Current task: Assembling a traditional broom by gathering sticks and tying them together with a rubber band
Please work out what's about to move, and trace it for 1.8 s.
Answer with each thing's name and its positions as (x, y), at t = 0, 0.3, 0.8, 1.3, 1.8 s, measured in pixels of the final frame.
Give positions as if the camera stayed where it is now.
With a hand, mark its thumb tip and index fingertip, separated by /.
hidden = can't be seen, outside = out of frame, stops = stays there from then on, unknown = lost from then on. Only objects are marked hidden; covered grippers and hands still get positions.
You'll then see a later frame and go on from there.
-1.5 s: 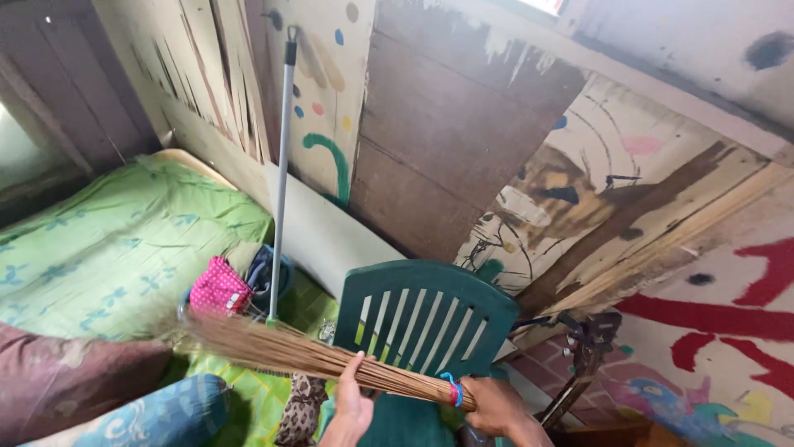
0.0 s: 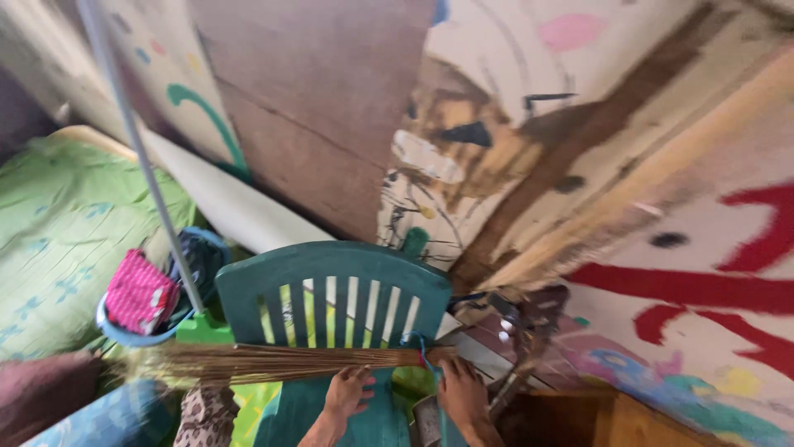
brown stick broom: (292, 363) (322, 351) stops
dark brown guitar: (528, 351) (528, 351) (525, 343) (561, 369) (579, 405)
left hand: (366, 367)/(371, 369) (430, 373)/(426, 365) (479, 395)/(471, 383) (484, 398)/(476, 384) (511, 421)/(505, 408)
right hand: (440, 378)/(442, 361) (478, 379)/(494, 391) (485, 351)/(530, 343) (522, 374)/(550, 358) (551, 400)/(569, 394)

